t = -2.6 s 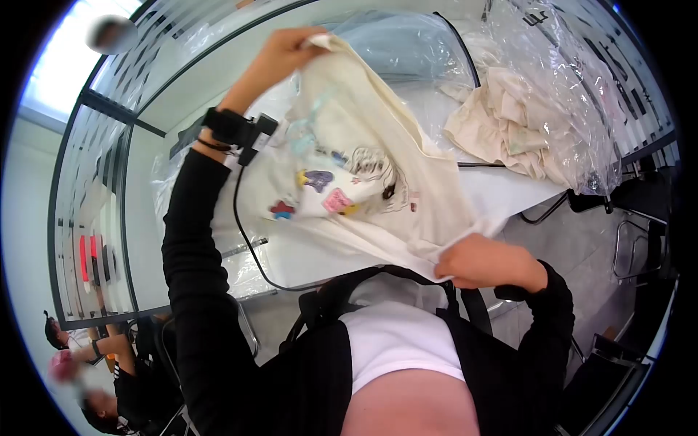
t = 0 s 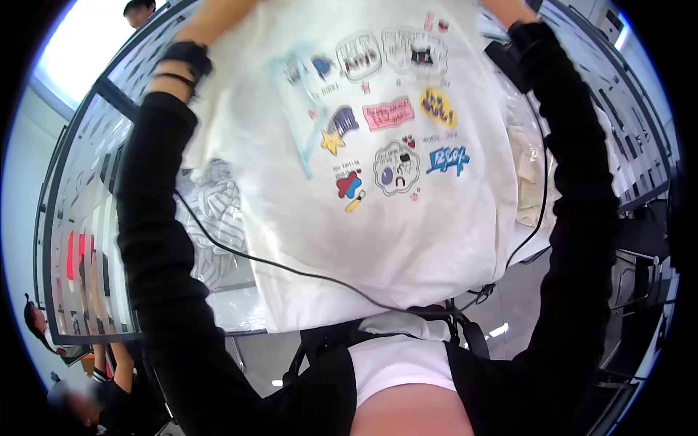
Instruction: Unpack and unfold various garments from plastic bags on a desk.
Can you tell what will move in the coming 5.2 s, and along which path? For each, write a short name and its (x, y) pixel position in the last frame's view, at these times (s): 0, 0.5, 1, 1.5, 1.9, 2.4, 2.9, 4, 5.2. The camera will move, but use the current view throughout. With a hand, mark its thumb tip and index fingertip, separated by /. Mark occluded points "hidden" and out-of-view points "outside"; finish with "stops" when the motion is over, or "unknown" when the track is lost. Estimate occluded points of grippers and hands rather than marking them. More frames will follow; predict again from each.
white printed T-shirt: (376, 158) (379, 159) (403, 158) (399, 157) (400, 160) (400, 162) (400, 162) (399, 164) (405, 168)
left hand: (272, 16)/(279, 13) (250, 67)/(254, 51) (240, 114)/(217, 123) (239, 100)/(217, 97) (235, 96)/(219, 108) (202, 81)/(201, 74) (180, 102)/(174, 81) (174, 109)/(180, 99) (167, 110)/(164, 82)
right hand: outside (440, 6)/outside (481, 39)/(502, 48) (489, 41)/(506, 48) (502, 23)/(504, 30) (522, 19)/(497, 8) (463, 44)/(464, 36) (507, 9)/(501, 0) outside

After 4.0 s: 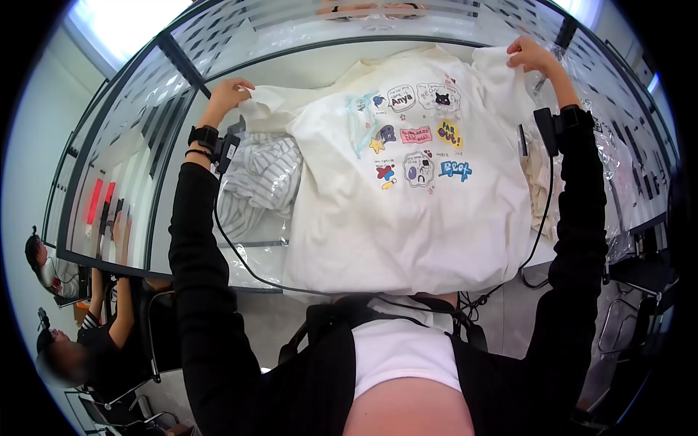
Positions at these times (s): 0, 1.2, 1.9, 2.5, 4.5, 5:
white printed T-shirt: (412, 172) (415, 173) (415, 172) (416, 171) hidden (403, 262)
left hand: (246, 97)/(251, 90) (248, 96)/(246, 75) (350, 82)/(353, 69) (339, 90)/(334, 94) unknown
right hand: (513, 62)/(510, 54) (486, 53)/(477, 43) (487, 93)/(484, 83) (467, 65)/(472, 64) unknown

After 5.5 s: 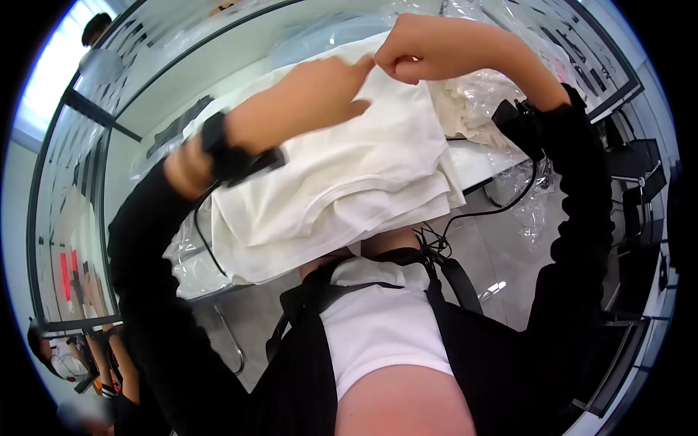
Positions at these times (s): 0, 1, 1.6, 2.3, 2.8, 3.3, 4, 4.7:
white printed T-shirt: (344, 163) (344, 163) (344, 163) (344, 163) (344, 163) (344, 163) (315, 158) (303, 168)
clear plastic bag printed Cashmere Scarf: (496, 87) (511, 56) (532, 46) outside (173, 79) (153, 94) (151, 105) (151, 105)
left hand: (365, 107)/(367, 85) (503, 69)/(484, 56) (540, 102)/(568, 134) outside (137, 83)/(139, 77) (159, 127)/(158, 109) (259, 226)/(260, 216) (233, 260)/(215, 235)
right hand: (408, 70)/(413, 72) (472, 131)/(467, 127) (472, 183)/(471, 171) (504, 199)/(501, 190) (438, 127)/(436, 127) (405, 103)/(405, 101) (419, 160)/(409, 149) (402, 181)/(394, 166)

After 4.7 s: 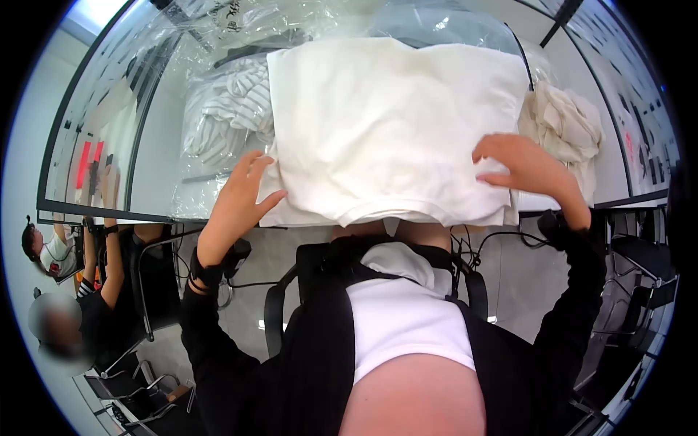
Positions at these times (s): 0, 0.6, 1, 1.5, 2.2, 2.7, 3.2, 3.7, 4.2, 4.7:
white printed T-shirt: (393, 129) (366, 114) (364, 114) (380, 109) (465, 129) (461, 136) (457, 138) (458, 141) (447, 99) (447, 134)
left hand: (281, 194)/(272, 163) (295, 192)/(293, 159) (294, 183)/(294, 167) (291, 188)/(290, 170) (500, 249)/(524, 230) (425, 54)/(423, 33) (420, 40)/(406, 40) (434, 64)/(435, 63) (413, 17)/(411, 11) (397, 175)/(403, 168)
right hand: (483, 180)/(480, 162) (299, 45)/(285, 40) (286, 56)/(276, 54) (295, 8)/(286, 7) (537, 62)/(527, 52) (505, 46)/(515, 36) (508, 73)/(522, 69) (496, 84)/(501, 89) (509, 60)/(507, 46) (505, 125)/(501, 125)

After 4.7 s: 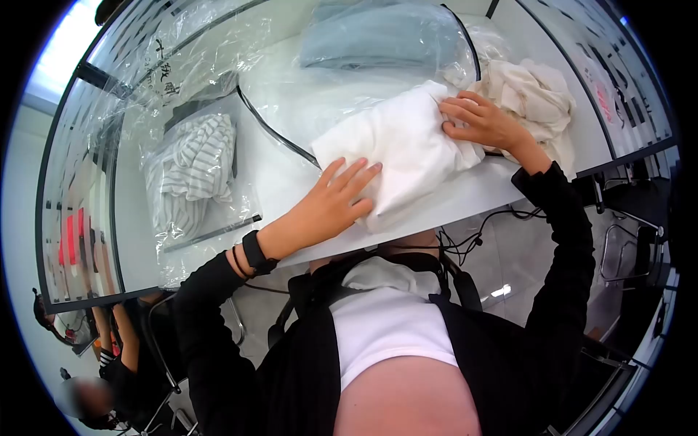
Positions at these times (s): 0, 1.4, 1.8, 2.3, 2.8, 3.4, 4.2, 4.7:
white printed T-shirt: (398, 150) (402, 162) (416, 175) (416, 177) (415, 175) (420, 174) (462, 118) (506, 239)
clear plastic bag printed Cashmere Scarf: (174, 65) (167, 76) (170, 76) (171, 63) (195, 44) (236, 65) (287, 18) (429, 36)
left hand: (351, 212)/(354, 207) (163, 115)/(130, 94) (237, 89)/(235, 56) (264, 17)/(264, 8) (394, 15)/outside (168, 223)/(171, 218) (209, 58)/(232, 38) (349, 1)/outside
right hand: (459, 125)/(454, 127) (413, 145)/(384, 114) (424, 161)/(399, 138) (423, 158)/(403, 138) (423, 159)/(402, 138) (432, 155)/(403, 143) (498, 124)/(485, 80) (534, 211)/(522, 140)

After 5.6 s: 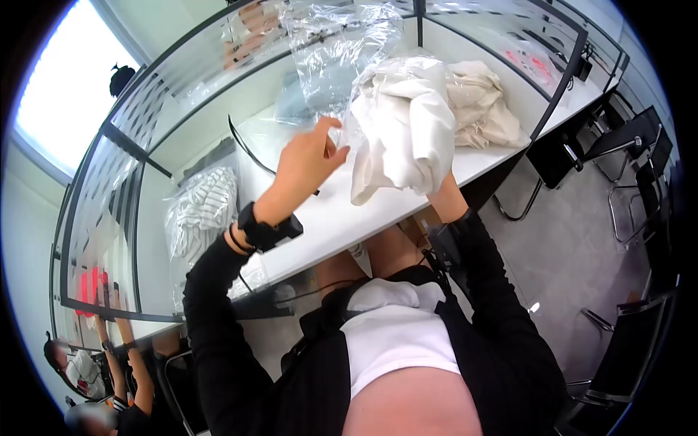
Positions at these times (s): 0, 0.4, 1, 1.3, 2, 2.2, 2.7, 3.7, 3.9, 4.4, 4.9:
white printed T-shirt: (404, 125) (382, 109) (364, 136) (345, 91) (335, 88) (323, 87) (329, 99) (318, 74) stops
clear plastic bag printed Cashmere Scarf: (349, 71) (343, 67) (343, 81) (355, 84) (353, 109) (352, 112) (348, 112) (332, 106) (338, 115) (363, 133) (347, 122)
left hand: (343, 147)/(338, 130) (334, 159)/(330, 149) (329, 164)/(323, 156) (325, 173)/(324, 157) (319, 207)/(325, 196) (327, 206)/(331, 197) (334, 200)/(341, 189) (319, 211)/(316, 188) (312, 231)/(332, 171) (342, 235)/(367, 209) (305, 188)/(305, 192)
right hand: (429, 116)/(406, 104) (412, 99)/(391, 88) (388, 115)/(377, 116) (377, 83)/(370, 73) (368, 102)/(366, 90) (384, 93)/(371, 83) (357, 123)/(352, 121) (360, 119)/(348, 122) (391, 203)/(379, 200) (484, 171)/(464, 146) (448, 140)/(455, 149)

